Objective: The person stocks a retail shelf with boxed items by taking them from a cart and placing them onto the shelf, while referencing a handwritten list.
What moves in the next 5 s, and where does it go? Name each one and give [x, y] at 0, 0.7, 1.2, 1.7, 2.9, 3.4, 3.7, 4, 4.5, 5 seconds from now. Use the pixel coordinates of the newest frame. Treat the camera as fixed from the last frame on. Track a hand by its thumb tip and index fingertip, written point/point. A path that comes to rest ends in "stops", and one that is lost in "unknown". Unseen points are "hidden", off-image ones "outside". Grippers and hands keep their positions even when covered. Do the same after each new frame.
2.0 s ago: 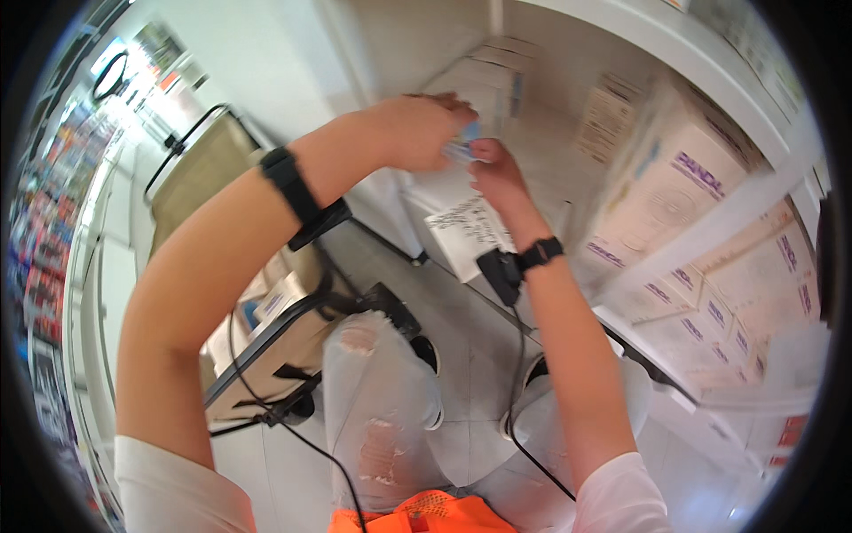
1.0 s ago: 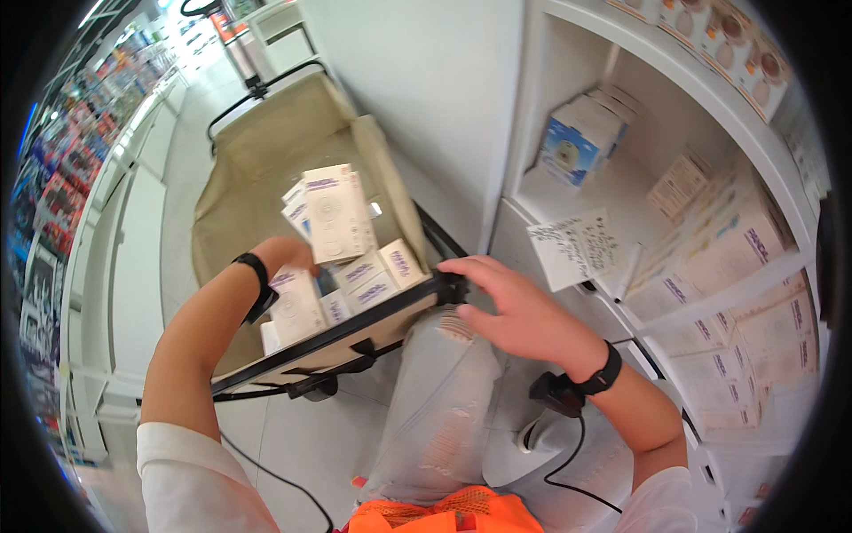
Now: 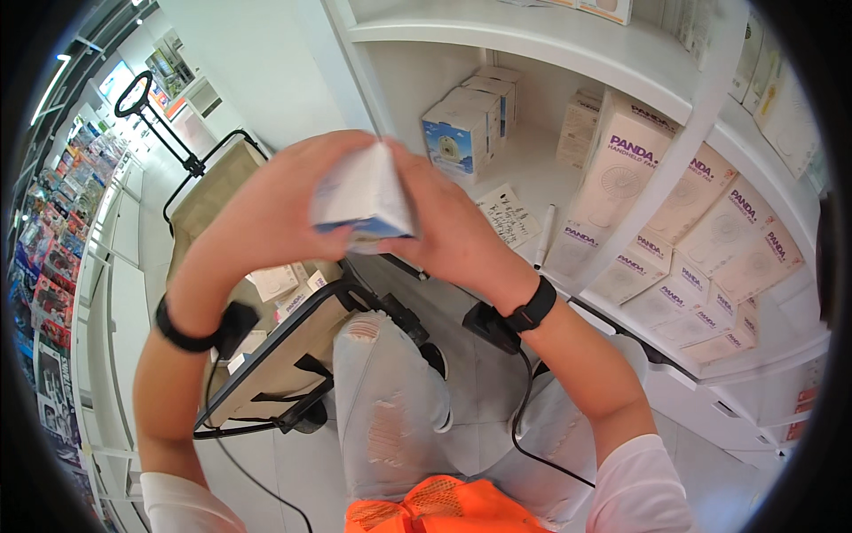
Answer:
blue and white fan box: [363, 200] [439, 154] [437, 153] [429, 156] stops
pair of cream PANDA fan boxes: [276, 280] [276, 280] [276, 280] [276, 280] [247, 205] [476, 175] [501, 194] [507, 161] [555, 155] [561, 168]
left hand: [332, 222]/[362, 134] [447, 186]/[417, 174] [460, 180]/[437, 166] [329, 172]/[298, 141] [232, 180]/[216, 141] [498, 212]/[462, 106] [507, 240]/[484, 130] [515, 200]/[479, 144] [539, 227]/[536, 205] [535, 226]/[535, 211]
right hand: [390, 240]/[397, 145] [445, 188]/[481, 142] [466, 188]/[470, 167] [396, 216]/[389, 204] [431, 237]/[428, 232] [507, 205]/[506, 135] [518, 216]/[493, 145] [528, 172]/[505, 112] [558, 133]/[558, 110] [571, 119]/[579, 105]

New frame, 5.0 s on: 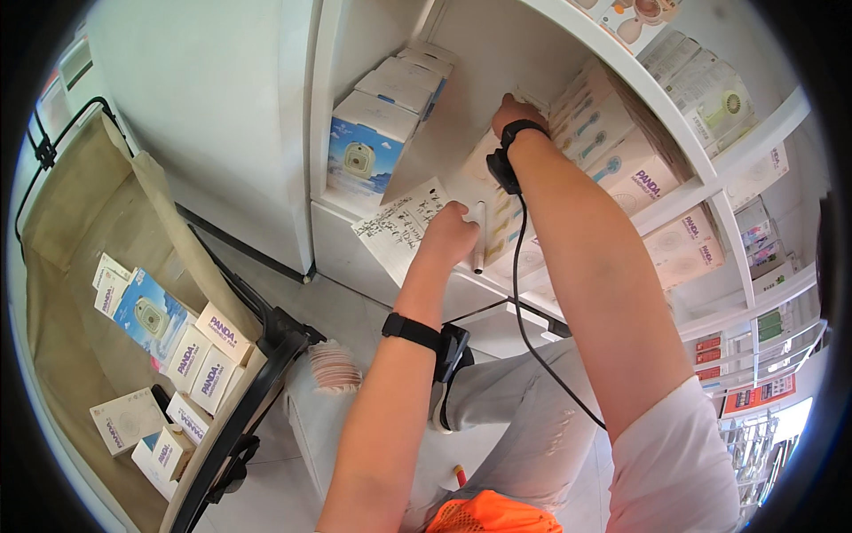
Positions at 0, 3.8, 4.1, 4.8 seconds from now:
right hand: [503, 118]/[509, 105] outside outside outside

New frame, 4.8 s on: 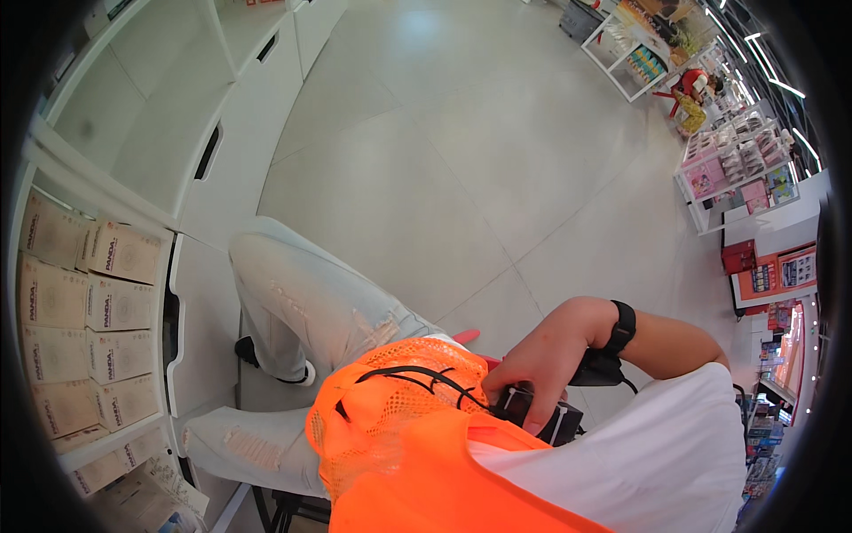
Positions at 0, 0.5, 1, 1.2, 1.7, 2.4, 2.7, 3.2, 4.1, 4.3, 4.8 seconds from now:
left hand: outside [469, 464]/[490, 438] [490, 412]/[485, 399] [492, 425]/[492, 413] [492, 431]/[493, 419] [476, 433]/[486, 418] [479, 431]/[479, 421] [487, 434]/[489, 424] [490, 439]/[487, 428] [491, 432]/[485, 424] [489, 418]/[497, 405]
right hand: [530, 439]/[510, 412] [533, 427]/[505, 410] [533, 440]/[504, 416] [528, 442]/[500, 412] [523, 444]/[488, 416] [536, 423]/[489, 433] [527, 431]/[485, 432] [512, 427]/[497, 427] [514, 431]/[489, 423] [520, 426]/[490, 413] [538, 415]/[511, 395]

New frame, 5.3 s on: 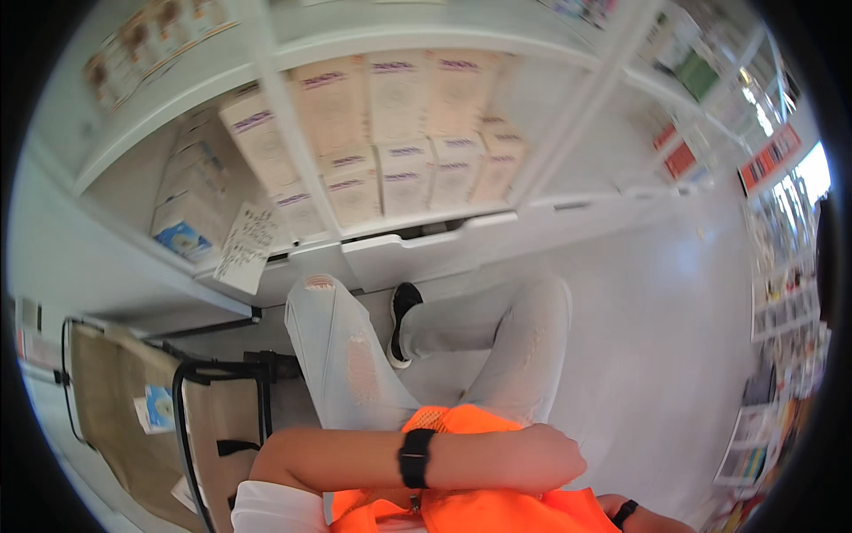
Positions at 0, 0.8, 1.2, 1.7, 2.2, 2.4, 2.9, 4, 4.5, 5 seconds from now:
left hand: [545, 484]/[542, 479] [309, 453]/[310, 483] [307, 456]/[310, 485] [307, 456]/[310, 485] [347, 480]/[339, 481] [449, 489]/[451, 468] [459, 504]/[467, 498] [450, 497]/[456, 494] stops
right hand: [562, 525]/[548, 528] outside outside/[208, 532] [332, 397]/[302, 398] [532, 467]/[548, 460] [522, 466]/[530, 462] [512, 477]/[513, 469] [510, 477]/[515, 471] [520, 486]/[527, 483] [517, 476]/[519, 472]

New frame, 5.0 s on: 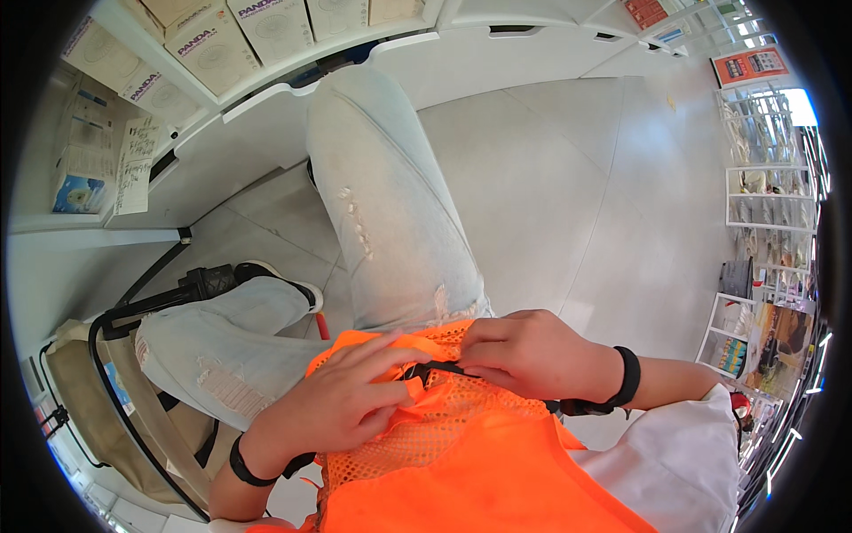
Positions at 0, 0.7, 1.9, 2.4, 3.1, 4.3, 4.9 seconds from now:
left hand: [390, 411]/[404, 406] [394, 400]/[412, 386] [449, 424]/[444, 372] [472, 411]/[480, 362] [519, 363]/[529, 344] [516, 377]/[537, 364] [392, 313]/[389, 287]
right hand: [484, 372]/[485, 366] [455, 363]/[458, 347] [509, 391]/[523, 402] [524, 427]/[503, 417] [509, 440]/[496, 429] [530, 365]/[531, 339] [509, 322]/[522, 314]

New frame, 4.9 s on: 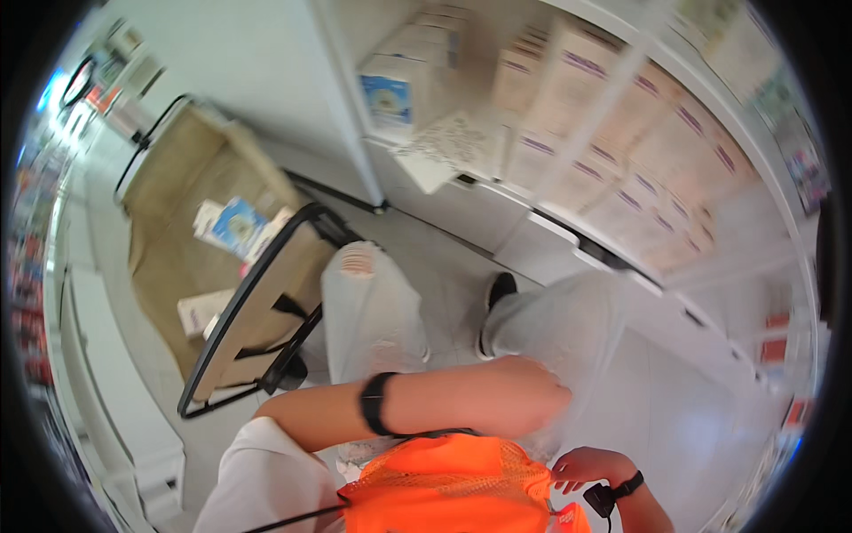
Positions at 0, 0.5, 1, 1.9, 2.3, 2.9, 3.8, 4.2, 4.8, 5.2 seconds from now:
cream PANDA handheld fan box: hidden [264, 242] [267, 237] [215, 179] [388, 104] [450, 78] [493, 77] stops
left hand: [539, 434]/[541, 418] [208, 255]/[215, 246] [276, 262]/[264, 218] [199, 203]/[192, 171] [368, 79]/[361, 54] [440, 102]/[420, 74] [472, 97]/[474, 78] [461, 110]/[456, 104] [338, 232]/[332, 188] [211, 262]/[210, 258]
right hand: [547, 481]/[552, 483] [453, 278]/[445, 277] [412, 223]/[408, 230] [433, 195]/[431, 199] [412, 148]/[426, 102] [453, 116]/[483, 82] [459, 133]/[482, 101] [453, 173]/[470, 143] [457, 177]/[463, 161] [451, 164]/[442, 148]

